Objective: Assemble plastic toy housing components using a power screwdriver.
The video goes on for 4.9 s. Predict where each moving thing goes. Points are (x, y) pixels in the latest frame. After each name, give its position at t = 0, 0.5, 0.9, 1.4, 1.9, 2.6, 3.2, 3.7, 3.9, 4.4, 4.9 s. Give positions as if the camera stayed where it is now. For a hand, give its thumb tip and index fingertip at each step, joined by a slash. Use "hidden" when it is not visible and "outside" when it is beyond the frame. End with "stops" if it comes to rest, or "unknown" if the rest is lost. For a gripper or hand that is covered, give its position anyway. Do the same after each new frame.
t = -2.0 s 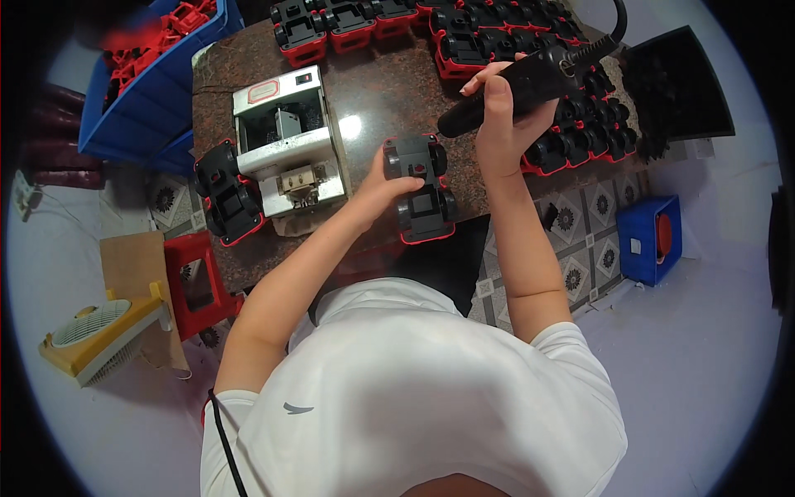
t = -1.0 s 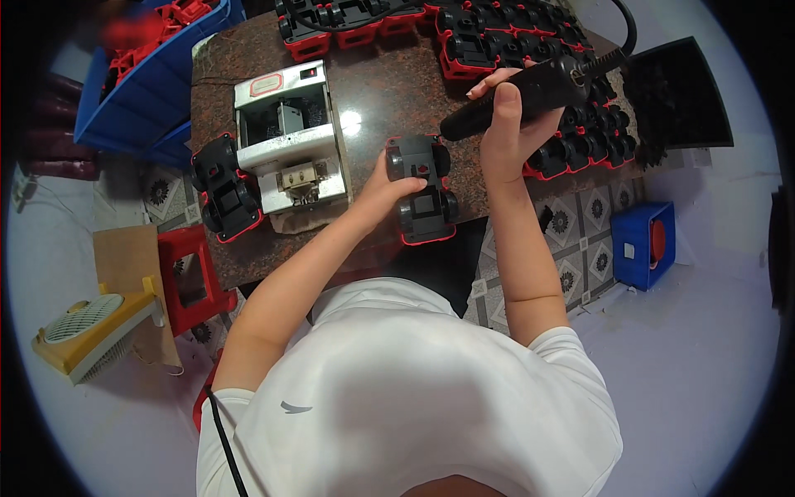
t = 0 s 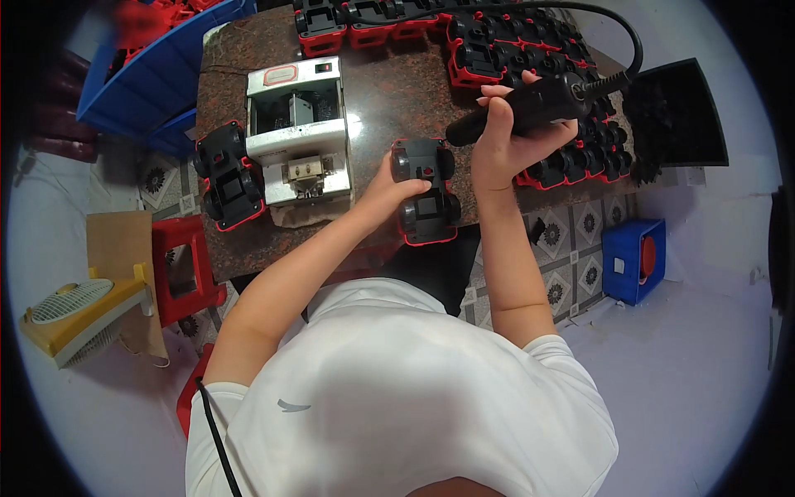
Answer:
black corded power screwdriver: (522, 108) (516, 100) (513, 94) (517, 93) (512, 87) (519, 86) (521, 91) (522, 92) (522, 92) (522, 94) (527, 98)
right hand: (501, 90)/(552, 92) (487, 85)/(544, 83) (493, 78)/(518, 68) (500, 83)/(519, 72) (481, 82)/(501, 61) (475, 88)/(519, 65) (475, 91)/(533, 77) (482, 91)/(537, 76) (482, 89)/(542, 76) (486, 94)/(538, 79) (497, 93)/(540, 78)

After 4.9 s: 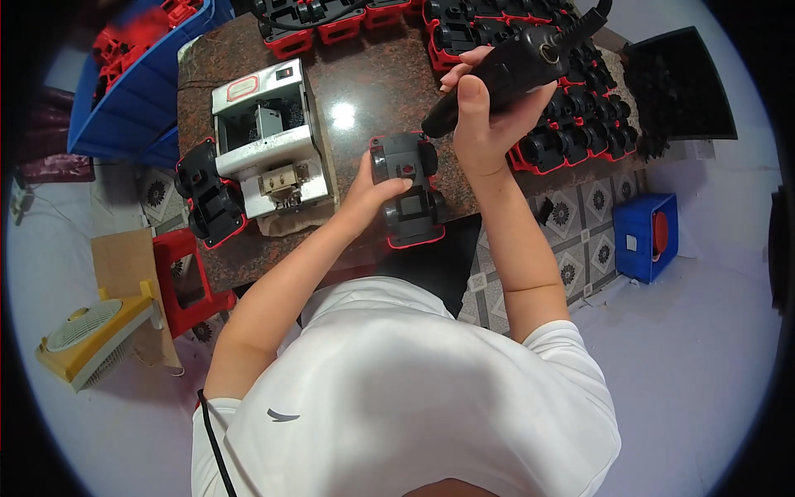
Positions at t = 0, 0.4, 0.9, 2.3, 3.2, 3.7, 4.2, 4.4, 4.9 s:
red and black toy car: (409, 190) (408, 189) (408, 190) (347, 187) (429, 178) (446, 183) (437, 193) (436, 195) (428, 198)
black corded power screwdriver: (498, 78) (508, 81) (506, 85) (435, 135) stops
left hand: (404, 182)/(394, 149) (404, 182)/(391, 146) (405, 182)/(391, 147) (326, 206)/(341, 153) (408, 174)/(402, 144) (424, 159)/(402, 121) (406, 181)/(405, 157) (404, 182)/(404, 159) (396, 187)/(392, 165)
right hand: (462, 76)/(516, 52) (498, 70)/(530, 53) (487, 77)/(523, 55) (408, 136)/(423, 108) (464, 153)/(438, 121) (488, 157)/(464, 127) (477, 163)/(455, 134) (476, 162)/(458, 131) (466, 163)/(447, 136)

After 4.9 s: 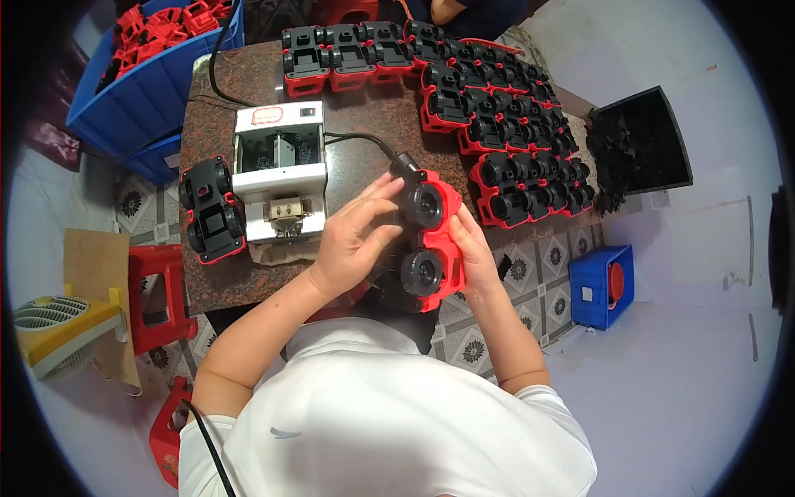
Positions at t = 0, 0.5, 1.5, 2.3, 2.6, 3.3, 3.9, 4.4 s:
red and black toy car: (420, 241) (420, 242) (420, 238) (426, 222) (428, 223) (425, 241) (398, 263) (388, 264)
left hand: (395, 229)/(394, 210) (392, 231)/(392, 212) (392, 230)/(391, 209) (382, 168)/(408, 148) (380, 169)/(415, 146) (386, 200)/(387, 156) (397, 216)/(409, 191) (371, 192)/(396, 184)
right hand: (453, 213)/(436, 190) (451, 214)/(439, 187) (450, 208)/(432, 177) (460, 199)/(439, 164) (459, 197)/(431, 163) (454, 209)/(409, 202) (419, 228)/(377, 227) (428, 244)/(393, 208)

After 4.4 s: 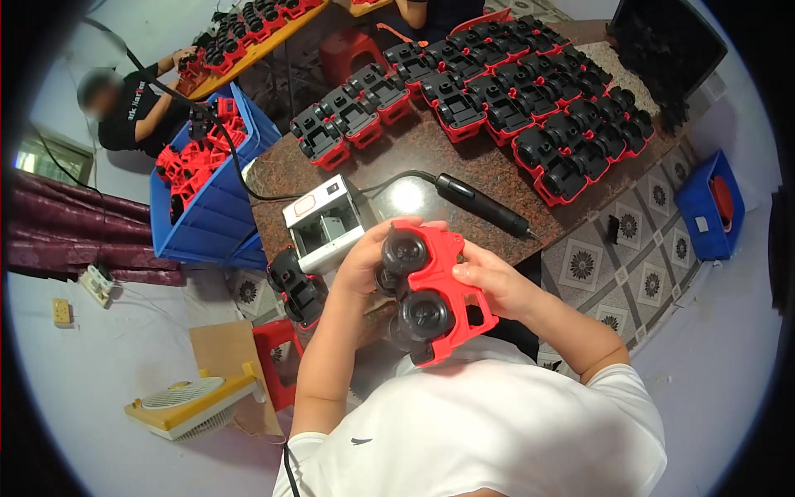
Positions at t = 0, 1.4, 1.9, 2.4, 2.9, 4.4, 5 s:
red and black toy car: (435, 292) (406, 289) (460, 272) (459, 268) (466, 264) (461, 272) (464, 265)
black corded power screwdriver: (482, 205) (482, 205) (482, 205) (482, 205) (482, 205) (477, 187) (462, 178)
left hand: (397, 237)/(421, 218) (377, 237)/(401, 217) (449, 233)/(447, 223) (457, 230)/(454, 215) (457, 232)/(458, 216) (434, 235)/(433, 224) (435, 230)/(436, 221)
right hand: (456, 266)/(428, 240) (443, 288)/(425, 234) (483, 228)/(482, 215) (471, 223)/(471, 215) (478, 222)/(481, 218) (459, 190)/(472, 168) (472, 116)/(440, 141)

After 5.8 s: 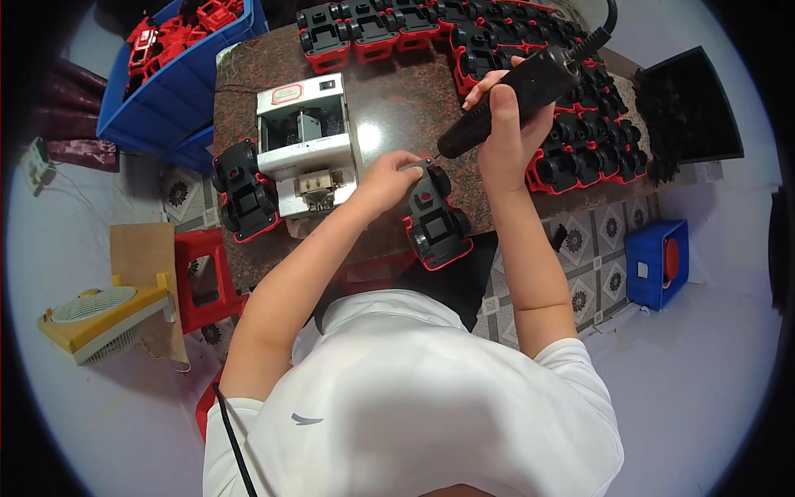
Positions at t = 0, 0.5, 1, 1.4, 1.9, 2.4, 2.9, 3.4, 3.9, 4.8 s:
black corded power screwdriver: (511, 102) (504, 106) (502, 107) (494, 114) (493, 117) (495, 120) (495, 120) (469, 123) (510, 119) (502, 111)
right hand: (499, 82)/(512, 57) (489, 95)/(502, 66) (491, 99)/(504, 69) (465, 111)/(513, 84) (460, 108)/(515, 97) (470, 115)/(523, 101) (470, 117)/(527, 97) (444, 114)/(461, 87) (495, 122)/(529, 85) (486, 107)/(528, 81)

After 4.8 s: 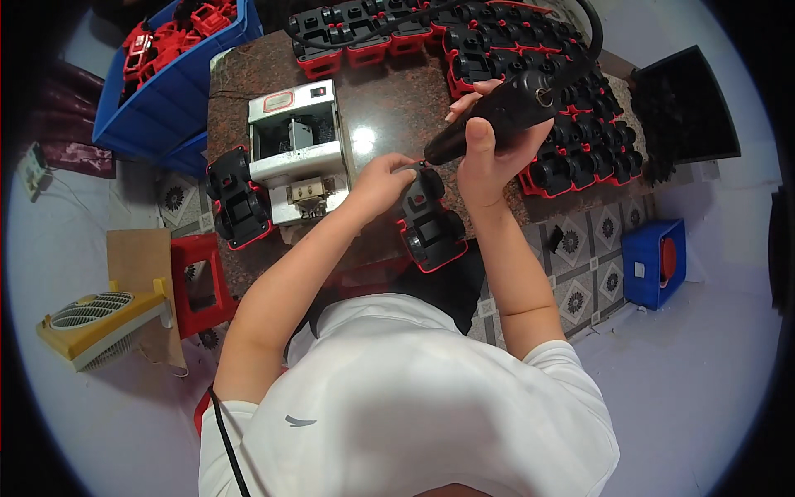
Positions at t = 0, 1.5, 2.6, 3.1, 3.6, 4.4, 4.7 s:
red and black toy car: (429, 219) (434, 216) (437, 214) (431, 223) (429, 223) (454, 228) (461, 214)
black corded power screwdriver: (493, 117) (481, 127) (496, 87) (456, 139) (448, 144) stops
left hand: (410, 172)/(413, 164) (415, 171)/(413, 164) (415, 171)/(413, 163) (411, 180)/(411, 172) (408, 178)/(412, 171) (435, 184)/(450, 169) (441, 168)/(452, 153)
right hand: (477, 114)/(520, 86) (454, 116)/(511, 108) (463, 79)/(511, 51) (431, 128)/(444, 110) (421, 133)/(437, 117) (472, 192)/(455, 163) (467, 186)/(460, 150)

